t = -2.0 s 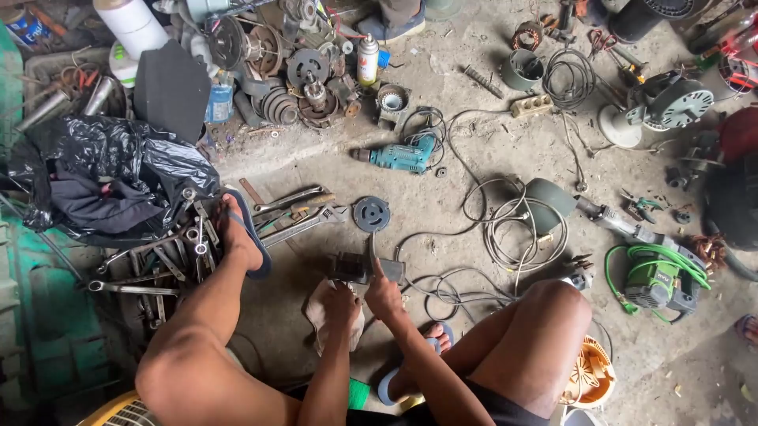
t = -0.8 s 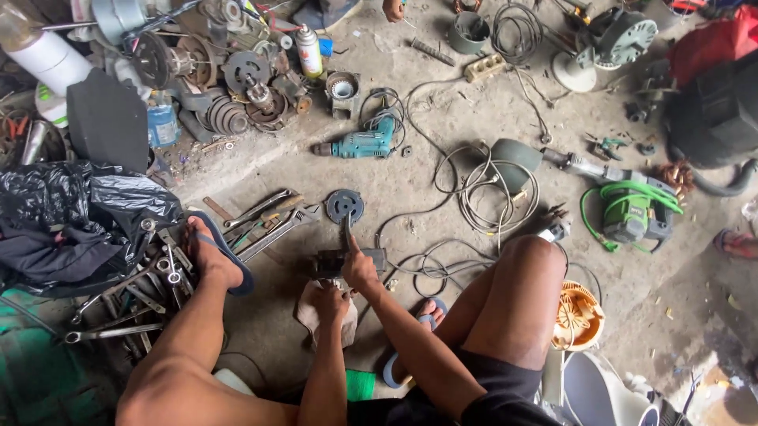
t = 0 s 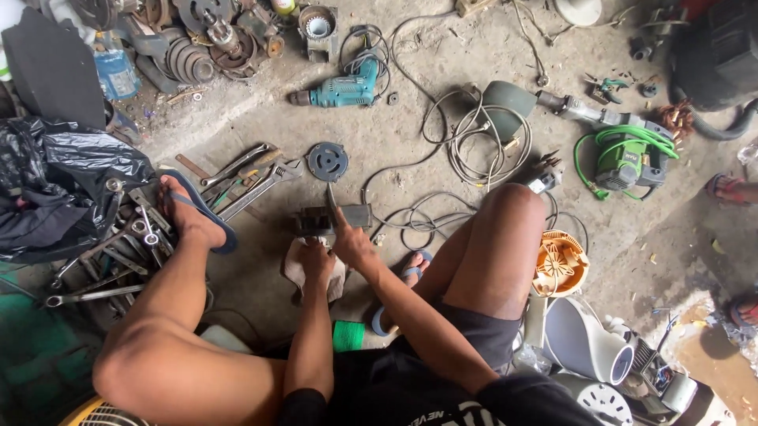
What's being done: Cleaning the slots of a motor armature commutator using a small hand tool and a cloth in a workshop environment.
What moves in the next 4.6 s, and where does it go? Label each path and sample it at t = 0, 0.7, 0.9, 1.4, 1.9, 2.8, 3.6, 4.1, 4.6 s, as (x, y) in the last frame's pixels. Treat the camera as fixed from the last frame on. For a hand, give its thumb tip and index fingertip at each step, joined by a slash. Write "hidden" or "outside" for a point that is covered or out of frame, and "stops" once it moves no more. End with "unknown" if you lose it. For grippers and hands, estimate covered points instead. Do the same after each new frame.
metal file with yellow handle: (334, 208) (340, 218) (327, 198) (331, 201) (331, 203) (335, 220) (322, 203) (324, 203) (321, 194)
beige cloth rag: (301, 265) (308, 273) (305, 273) stops
left hand: (333, 254)/(309, 241) (339, 259)/(318, 251) (342, 256)/(318, 247) (341, 256)/(316, 245) (339, 256)/(315, 246) (338, 262)/(317, 254) (339, 259)/(314, 251) (337, 260)/(316, 252) (335, 256)/(310, 248)
right hand: (338, 233)/(337, 210) (344, 256)/(348, 221) (329, 227)/(329, 198) (335, 227)/(334, 202) (335, 226)/(333, 206) (343, 236)/(344, 221) (327, 215)/(327, 202) (326, 214)/(325, 201) (323, 209)/(323, 195)

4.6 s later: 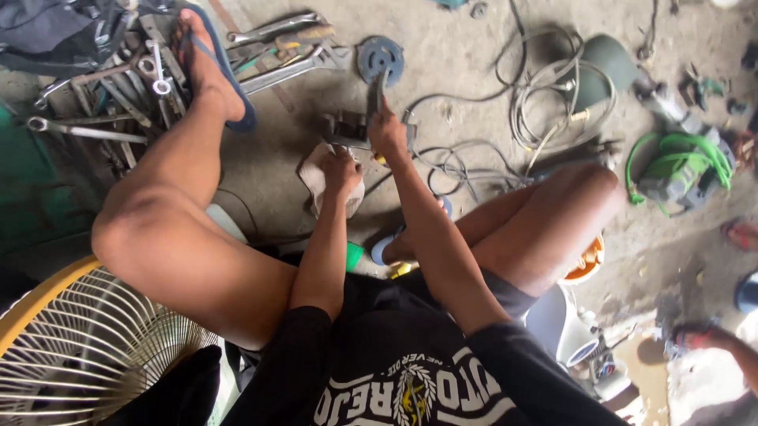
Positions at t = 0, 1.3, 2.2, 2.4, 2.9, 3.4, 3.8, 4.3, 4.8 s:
metal file with yellow handle: (380, 97) (438, 135) (441, 139) (440, 141) (431, 143) (435, 149) (439, 138) (440, 132) (438, 127)
beige cloth rag: (317, 175) (373, 233) (375, 104) (398, 119) (406, 120) (393, 129) (368, 110) (376, 107) (388, 132)
small dark metal vise: (362, 130) (379, 123) (401, 135) (406, 138) (404, 144) (402, 150) (411, 129) (408, 127) (421, 133)
motor armature: (343, 154) (372, 167) (372, 167) (372, 167) (372, 167) (372, 167) (372, 167) (372, 167) hidden
left hand: (359, 167)/(336, 148) (371, 232)/(349, 218) (379, 118)/(371, 121) (387, 110)/(382, 116) (422, 137)/(417, 131) (390, 137)/(373, 118) (393, 121)/(348, 98) (366, 122)/(357, 107) (405, 158)/(378, 134)
right hand: (377, 115)/(381, 99) (406, 165)/(409, 162) (410, 163)/(410, 162) (408, 163)/(409, 163) (406, 172)/(404, 167) (415, 164)/(412, 168) (417, 156)/(413, 161) (416, 152)/(415, 154) (413, 156)/(413, 153)

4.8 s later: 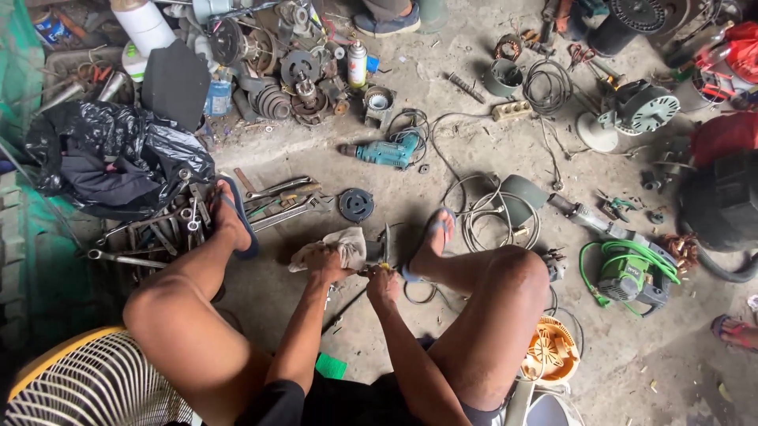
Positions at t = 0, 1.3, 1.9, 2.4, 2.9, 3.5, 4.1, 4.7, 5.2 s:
metal file with yellow handle: (387, 247) (368, 234) (351, 217) (339, 207) (403, 170) (340, 249) (331, 245) (340, 251) (333, 257)
beige cloth rag: (335, 250) (270, 283) (279, 282) stops
small dark metal vise: (372, 252) (341, 243) stops
motor armature: hidden (317, 265) (323, 271) (329, 270) (329, 267) (330, 275) (327, 274) (327, 277) (328, 282)
left hand: (355, 271)/(333, 255) (328, 271)/(318, 248) (329, 259)/(317, 258) (346, 275)/(329, 273) (342, 277)/(307, 257) (345, 283)/(324, 275) (340, 283)/(319, 276) (339, 289)/(307, 269) (339, 286)/(317, 277)
right hand: (369, 273)/(371, 271) (375, 256)/(383, 242) (364, 223)/(361, 215) (352, 226)/(357, 210) (394, 199)/(401, 198) (350, 265)/(368, 266) (340, 251)/(358, 268) (353, 252)/(375, 264) (339, 259)/(358, 266)

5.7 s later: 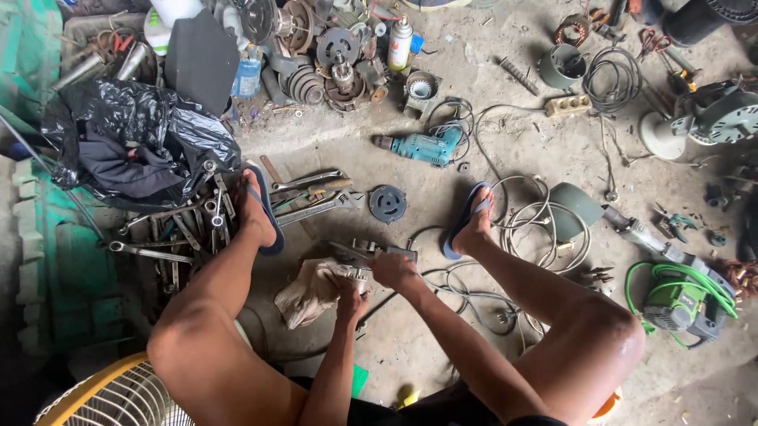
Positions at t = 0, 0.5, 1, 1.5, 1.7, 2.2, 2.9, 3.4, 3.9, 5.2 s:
metal file with yellow handle: (354, 253) (359, 245) (360, 240) (372, 235) (359, 239) (392, 226) (419, 244) (415, 262) (427, 273) (397, 241)
beige cloth rag: (308, 292) (308, 292) (308, 292) (308, 292) (308, 292) (310, 268) (308, 275) (310, 264) stops
small dark metal vise: (380, 253) (380, 253) (380, 253) (377, 259) (371, 263) (375, 252) (388, 259) (392, 262) (393, 279) (383, 245)
motor armature: (359, 283) (362, 281) (361, 278) (355, 286) (354, 287) (343, 258) (349, 251) (343, 240) stops
left hand: (369, 296)/(347, 283) (372, 295)/(359, 286) (370, 294)/(354, 284) (373, 296)/(345, 283) (377, 292)/(354, 285) (353, 273)/(346, 256) (357, 253)/(347, 239) (382, 287)/(376, 287) outside (377, 260)/(366, 256)
right hand: (365, 264)/(383, 277) (372, 258)/(389, 267) (376, 260)/(391, 253) (378, 285)/(395, 255) (372, 283)/(386, 256) (374, 268)/(389, 265) (421, 265)/(423, 276) (418, 292)/(424, 267) (426, 303)/(430, 281) (404, 272)/(398, 251)

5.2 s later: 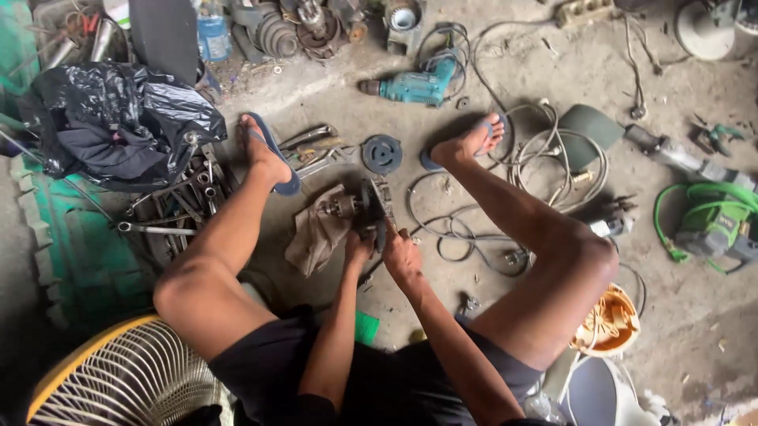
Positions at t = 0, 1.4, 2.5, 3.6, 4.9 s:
metal file with yellow handle: (384, 209) (365, 174) (367, 177) (375, 184) (377, 198)
right hand: (392, 241)/(386, 219) (372, 205)/(368, 185) (380, 197)/(376, 184) (382, 217)/(379, 194) (382, 236)/(382, 202)

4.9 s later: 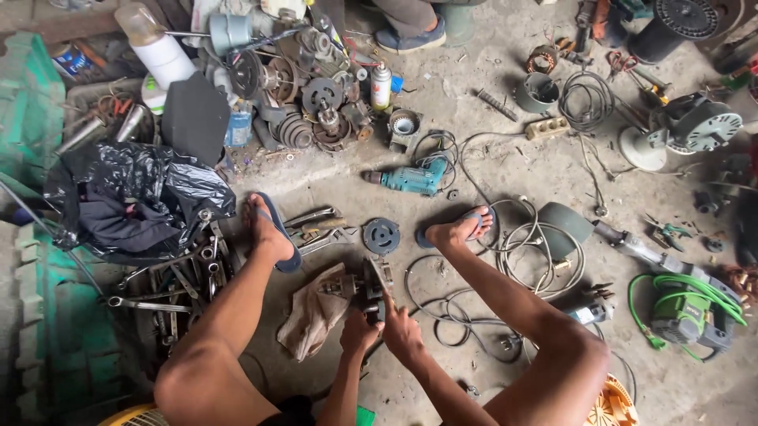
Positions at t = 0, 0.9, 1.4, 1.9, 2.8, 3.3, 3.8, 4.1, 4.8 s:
metal file with yellow handle: (380, 282) (368, 251) (372, 256) (375, 264) (371, 262) (370, 248) (367, 252) (379, 282) (368, 245)
right hand: (384, 321)/(385, 286) (373, 286)/(373, 257) (381, 294)/(375, 265) (385, 300)/(378, 274) (382, 297)/(378, 267) (378, 285)/(374, 261) (375, 281)/(369, 254) (392, 312)/(386, 285) (381, 268)/(375, 254)

